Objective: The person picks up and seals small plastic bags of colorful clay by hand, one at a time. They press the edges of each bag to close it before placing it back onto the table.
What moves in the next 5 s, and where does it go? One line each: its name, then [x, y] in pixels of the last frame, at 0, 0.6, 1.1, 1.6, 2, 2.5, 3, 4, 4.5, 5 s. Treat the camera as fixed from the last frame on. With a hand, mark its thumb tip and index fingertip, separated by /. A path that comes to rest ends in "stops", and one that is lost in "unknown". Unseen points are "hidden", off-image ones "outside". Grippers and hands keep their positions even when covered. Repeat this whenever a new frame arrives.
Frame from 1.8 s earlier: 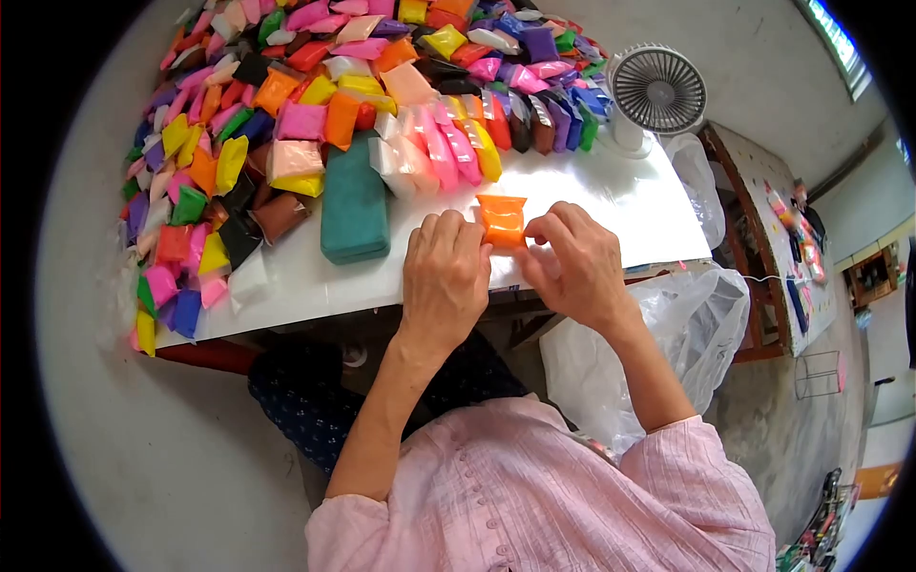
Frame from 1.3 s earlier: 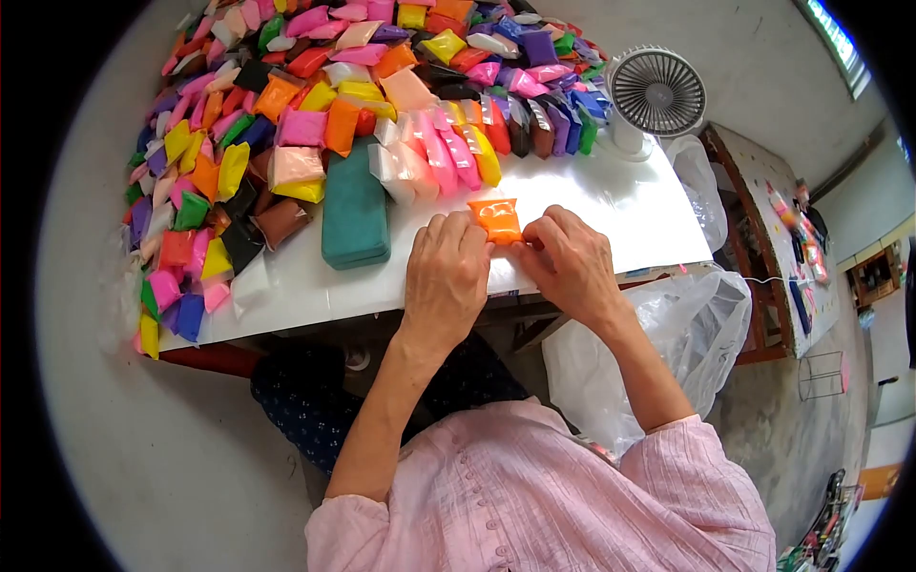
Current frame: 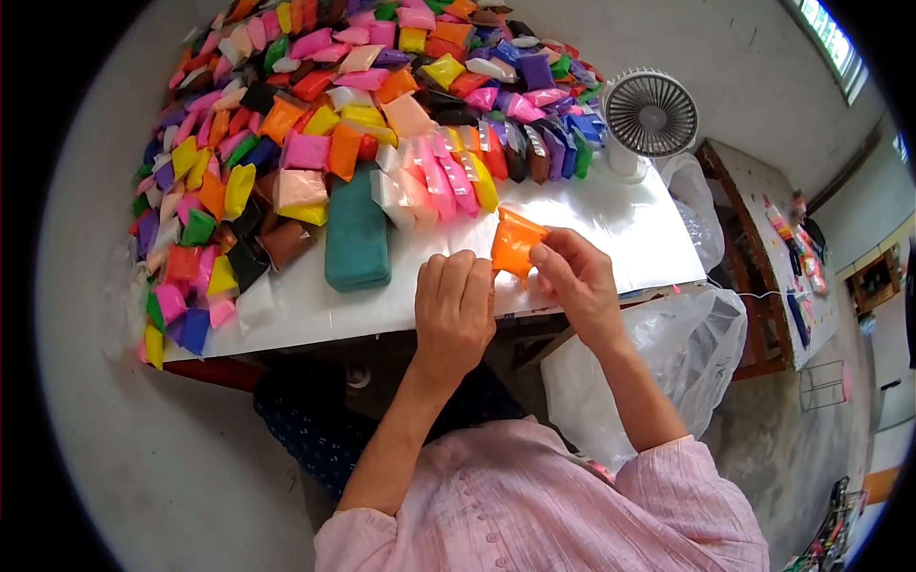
orange clay bag: [517, 243] [507, 178] [495, 178] stops
red clay bag: [313, 83] [313, 83] [313, 83] [313, 83] [313, 83] [313, 83] [313, 83] [333, 93] [351, 103] [529, 210]
left hand: [489, 270]/[485, 265] [474, 247]/[471, 240] [478, 250]/[474, 247] [480, 253]/[478, 251] [482, 254]/[478, 252] [470, 258]/[469, 253] [215, 179]/[221, 164] [313, 90]/[313, 67] [362, 117]/[329, 80] [528, 243]/[496, 174]
right hand: [533, 244]/[531, 248] [515, 188]/[533, 186] [509, 200]/[522, 191] [505, 199]/[517, 189] [507, 202]/[517, 194] [519, 212]/[537, 213] [515, 216]/[530, 212] [514, 221]/[524, 214] [507, 213]/[522, 211] [521, 222]/[513, 211]

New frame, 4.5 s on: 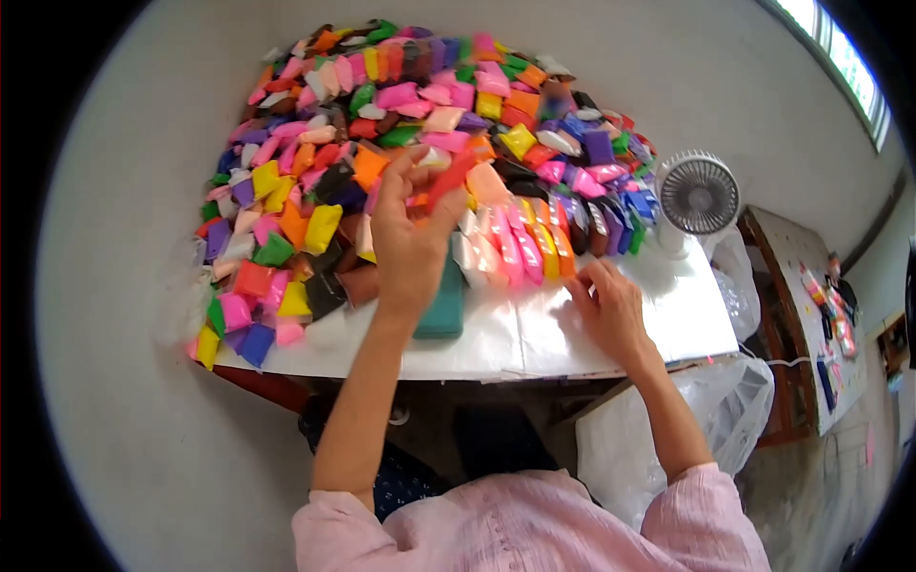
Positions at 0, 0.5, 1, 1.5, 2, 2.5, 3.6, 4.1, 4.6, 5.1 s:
red clay bag: [452, 174] [594, 288] [587, 307] [579, 311] [576, 305] [576, 308] [585, 293] [572, 308] [567, 316] [561, 324]
left hand: [463, 191]/[432, 148] [591, 317]/[571, 256] [580, 317]/[575, 306] [576, 315]/[575, 308] [567, 309]/[569, 306] [560, 297]/[565, 309] [569, 301]/[568, 289] [560, 306]/[556, 304] [561, 308]/[561, 304] [552, 314]/[551, 316]
right hand: [570, 285]/[583, 284] [586, 298]/[579, 287] [587, 297]/[585, 301] [579, 294]/[581, 304] [582, 297]/[577, 305] [569, 310]/[562, 316] [577, 311]/[569, 312] [575, 316]/[577, 309] [554, 337]/[564, 334] [544, 347]/[560, 342]

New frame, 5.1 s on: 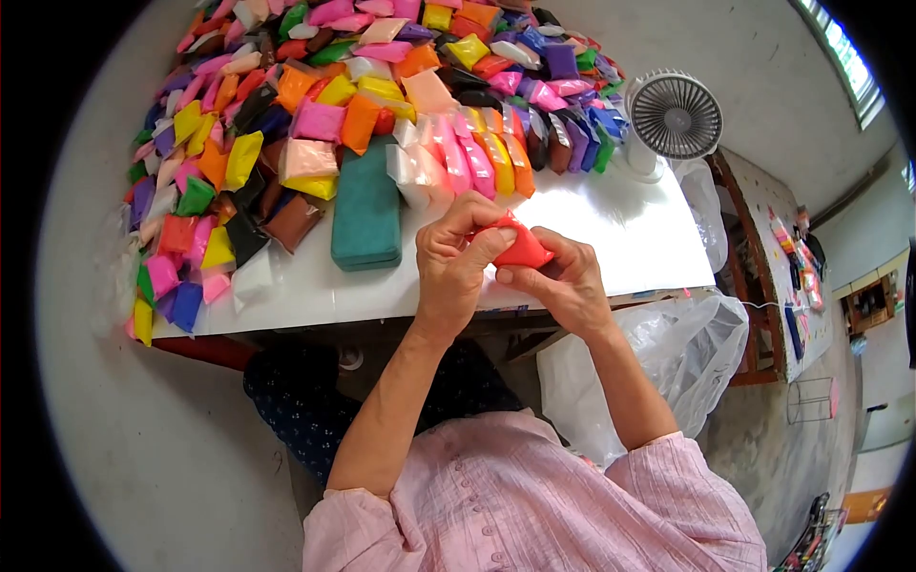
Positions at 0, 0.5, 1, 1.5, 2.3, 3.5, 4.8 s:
red clay bag: [520, 245] [520, 243] [516, 246] [540, 231] [525, 235] [527, 255] [522, 247]
left hand: [508, 232]/[507, 234] [528, 238]/[522, 239] [521, 236]/[517, 238] [528, 237]/[529, 224] [515, 215]/[522, 221] [492, 263]/[488, 261] [509, 276]/[506, 273]
right hand: [500, 273]/[518, 268] [503, 271]/[519, 266] [495, 275]/[519, 267] [542, 238]/[534, 235] [528, 235]/[530, 250] [537, 231]/[544, 209] [545, 270]/[556, 270]

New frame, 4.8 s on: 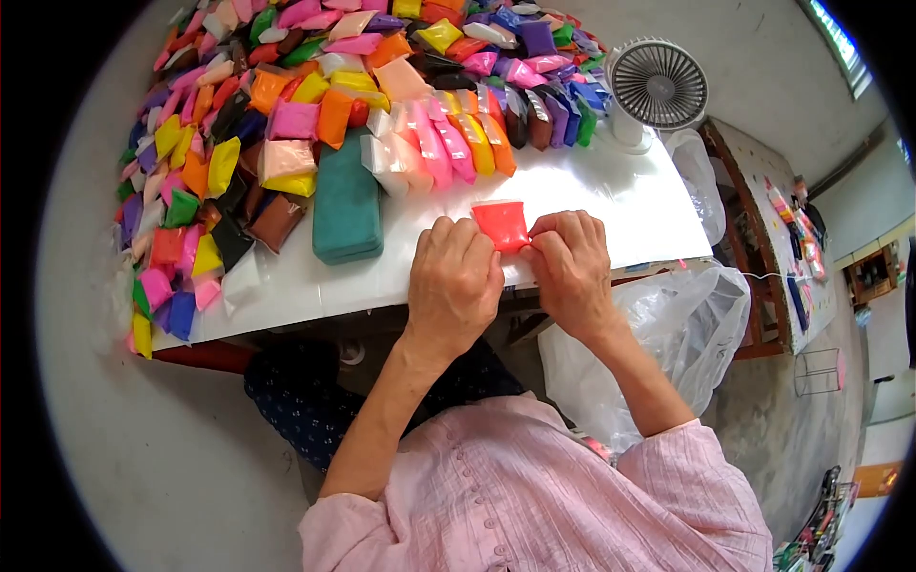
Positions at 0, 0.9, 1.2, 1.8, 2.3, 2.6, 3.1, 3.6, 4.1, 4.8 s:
red clay bag: [501, 226] [524, 209] [529, 197] [518, 139] stops
black clay bag: [434, 66] [434, 66] [434, 66] [434, 66] [434, 66] [434, 66] [434, 66] [434, 66] [431, 38] [469, 201]
left hand: [492, 256]/[488, 254] [507, 255]/[501, 252] [513, 255]/[516, 247] [482, 230]/[480, 226] [486, 236]/[481, 227] [487, 237]/[484, 230] [485, 235]/[479, 230] [473, 223]/[471, 227] [472, 221]/[467, 228] [469, 221]/[471, 210]
right hand: [529, 248]/[540, 247] [526, 233]/[545, 199] [524, 222]/[522, 192] [522, 169]/[522, 131] [524, 172]/[526, 142] [519, 169]/[525, 138] [538, 175]/[546, 146] [457, 52]/[463, 41] [445, 31]/[455, 23] [484, 204]/[481, 195]

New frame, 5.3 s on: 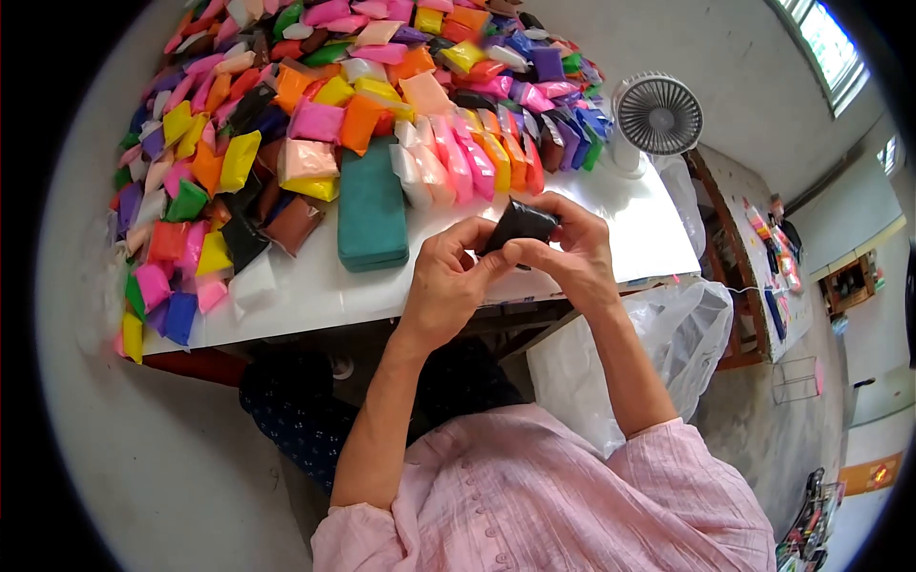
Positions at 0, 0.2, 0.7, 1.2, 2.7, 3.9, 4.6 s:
left hand: [517, 251]/[515, 243] [517, 258]/[513, 248] [514, 253]/[513, 250] [514, 248]/[512, 252] [514, 246]/[515, 245] [513, 251]/[505, 253] [511, 258]/[502, 264]
right hand: [512, 236]/[516, 218] [512, 238]/[515, 221] [515, 235]/[516, 233] [528, 231]/[539, 194] [522, 227]/[522, 230] [543, 244]/[565, 244] [534, 252]/[550, 256]

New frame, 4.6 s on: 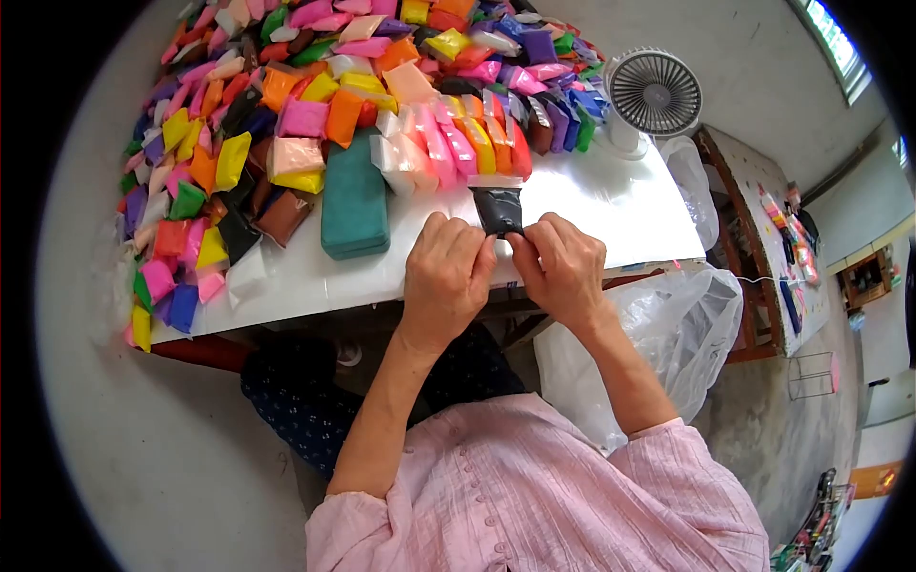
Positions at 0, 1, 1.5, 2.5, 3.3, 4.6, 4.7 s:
black clay bag: [498, 209] [526, 214] [530, 224] [556, 222] [538, 141] stops
left hand: [488, 242]/[477, 248] [484, 247]/[485, 236] [474, 203]/[477, 186] [533, 201]/[536, 198] [522, 199]/[526, 208] [524, 208]/[532, 207] [508, 205]/[519, 201]
right hand: [514, 236]/[529, 239] [527, 215]/[516, 216] [519, 238]/[534, 210] [547, 225]/[546, 209] [533, 153]/[549, 145] [532, 204]/[546, 207] [531, 204]/[545, 207]

